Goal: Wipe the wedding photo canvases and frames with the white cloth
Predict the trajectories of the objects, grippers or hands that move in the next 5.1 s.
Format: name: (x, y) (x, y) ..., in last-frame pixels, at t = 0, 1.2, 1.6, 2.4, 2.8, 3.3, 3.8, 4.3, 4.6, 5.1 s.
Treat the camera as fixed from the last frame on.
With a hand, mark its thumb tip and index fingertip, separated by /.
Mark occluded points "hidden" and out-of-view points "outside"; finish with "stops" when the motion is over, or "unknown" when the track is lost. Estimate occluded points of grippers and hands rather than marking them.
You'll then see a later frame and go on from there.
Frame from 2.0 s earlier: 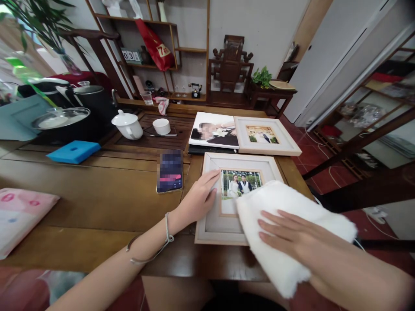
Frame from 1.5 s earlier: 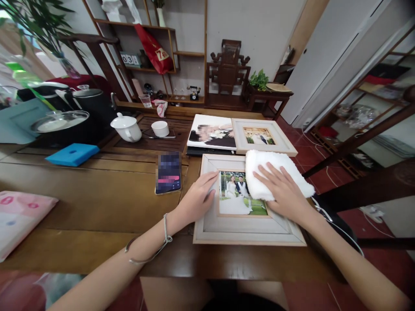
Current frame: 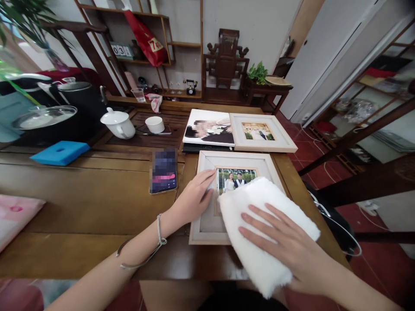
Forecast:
white fluffy cloth: (266, 229) (276, 191) (278, 185) (268, 170) (270, 233) (278, 184) (272, 218) (270, 192) (259, 178) (255, 218)
right hand: (278, 259)/(242, 230) (269, 215)/(250, 187) (271, 208)/(252, 182) (256, 183)/(245, 157) (275, 269)/(232, 224) (268, 195)/(255, 164) (279, 250)/(235, 215) (259, 203)/(242, 175) (244, 189)/(233, 166) (245, 253)/(224, 213)

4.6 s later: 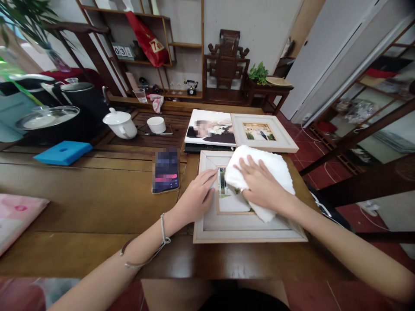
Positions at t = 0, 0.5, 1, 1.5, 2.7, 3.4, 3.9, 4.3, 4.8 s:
white fluffy cloth: (261, 178) (257, 217) (238, 236) (281, 205) (233, 155) (278, 174) (273, 222) (278, 165) (256, 209)
right hand: (246, 188)/(235, 166) (247, 252)/(227, 212) (217, 272)/(204, 226) (300, 226)/(268, 207) (247, 174)/(223, 158) (290, 183)/(269, 168) (293, 256)/(246, 222) (275, 184)/(257, 162) (246, 237)/(229, 210)

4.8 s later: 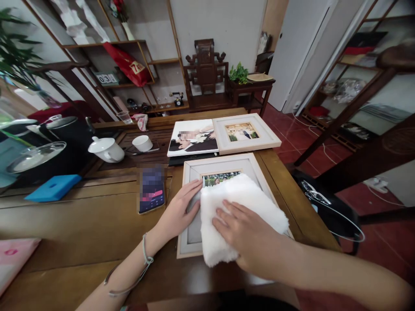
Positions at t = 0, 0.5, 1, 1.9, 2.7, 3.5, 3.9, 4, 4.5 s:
white fluffy cloth: (240, 214) (245, 167) (236, 178) (241, 181) (223, 194) (259, 166) (279, 227) (268, 203) (258, 183)
left hand: (200, 200)/(207, 186) (202, 201)/(207, 185) (201, 201)/(207, 185) (201, 200)/(206, 184) (190, 194)/(195, 176) (199, 200)/(206, 187) stops
right hand: (231, 245)/(213, 219) (247, 190)/(229, 174) (246, 190)/(225, 188) (248, 201)/(225, 190) (215, 223)/(201, 204) (258, 186)/(241, 167) (291, 256)/(247, 225) (274, 227)/(244, 203) (256, 209)/(234, 187)

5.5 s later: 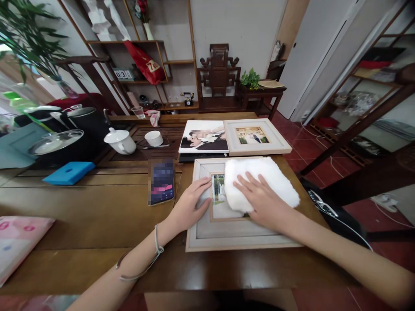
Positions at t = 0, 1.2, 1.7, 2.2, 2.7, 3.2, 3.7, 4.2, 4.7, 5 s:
white fluffy cloth: (259, 183) (267, 236) (261, 162) (273, 242) (259, 176) (216, 157) (230, 206) (277, 210) (257, 200) (255, 199)
left hand: (210, 198)/(216, 184) (210, 198)/(216, 184) (210, 198)/(216, 184) (210, 197)/(215, 182) (210, 198)/(214, 182) (209, 197)/(214, 183) (201, 188)/(206, 173) (210, 198)/(214, 183) (209, 196)/(214, 180) (207, 195)/(214, 180)
right hand: (255, 208)/(234, 184) (292, 269)/(234, 238) (256, 179)/(241, 159) (297, 277)/(240, 245) (257, 196)/(237, 171) (228, 172)/(204, 166) (226, 241)/(204, 210) (301, 241)/(253, 219) (258, 231)/(233, 204) (250, 226)/(230, 199)

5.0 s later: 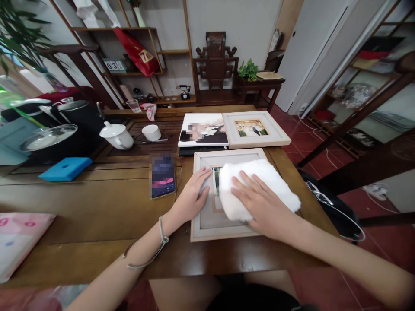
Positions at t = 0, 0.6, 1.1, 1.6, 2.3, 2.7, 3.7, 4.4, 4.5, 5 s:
white fluffy cloth: (255, 189) (261, 220) (261, 151) (279, 221) (256, 152) (277, 212) (269, 204) (262, 214) (269, 219) (233, 194)
left hand: (209, 187)/(214, 172) (208, 186)/(214, 171) (209, 187)/(214, 171) (209, 187)/(214, 171) (210, 189)/(214, 171) (211, 189)/(214, 171) (210, 189)/(215, 170) (210, 188)/(214, 170) (210, 188)/(215, 171) (203, 180)/(210, 169)
right hand: (251, 214)/(231, 190) (275, 250)/(233, 224) (263, 170)/(244, 154) (291, 252)/(250, 219) (253, 169)/(236, 151) (289, 245)/(247, 214) (278, 226)/(239, 203) (286, 245)/(234, 223) (296, 245)/(240, 225) (222, 224)/(208, 197)

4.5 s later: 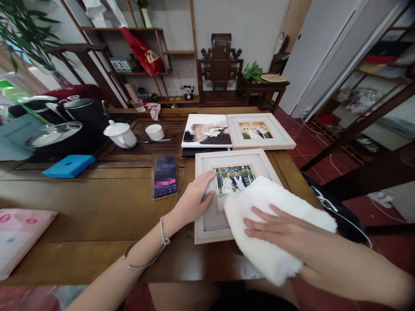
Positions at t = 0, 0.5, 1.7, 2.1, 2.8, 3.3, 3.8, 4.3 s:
white fluffy cloth: (274, 225) (236, 198) (221, 160) (250, 165) (283, 206) (250, 191) (277, 169) (246, 190)
left hand: (213, 191)/(218, 173) (207, 182)/(214, 171) (213, 191)/(218, 178) (210, 187)/(217, 177) (212, 189)/(216, 176) (208, 187)/(217, 176) stops
right hand: (302, 254)/(244, 231) (224, 228)/(210, 200) (222, 171)/(202, 160) (246, 181)/(227, 167) (299, 236)/(257, 211) (245, 221)/(226, 195) (272, 187)/(252, 169) (250, 218)/(220, 199)

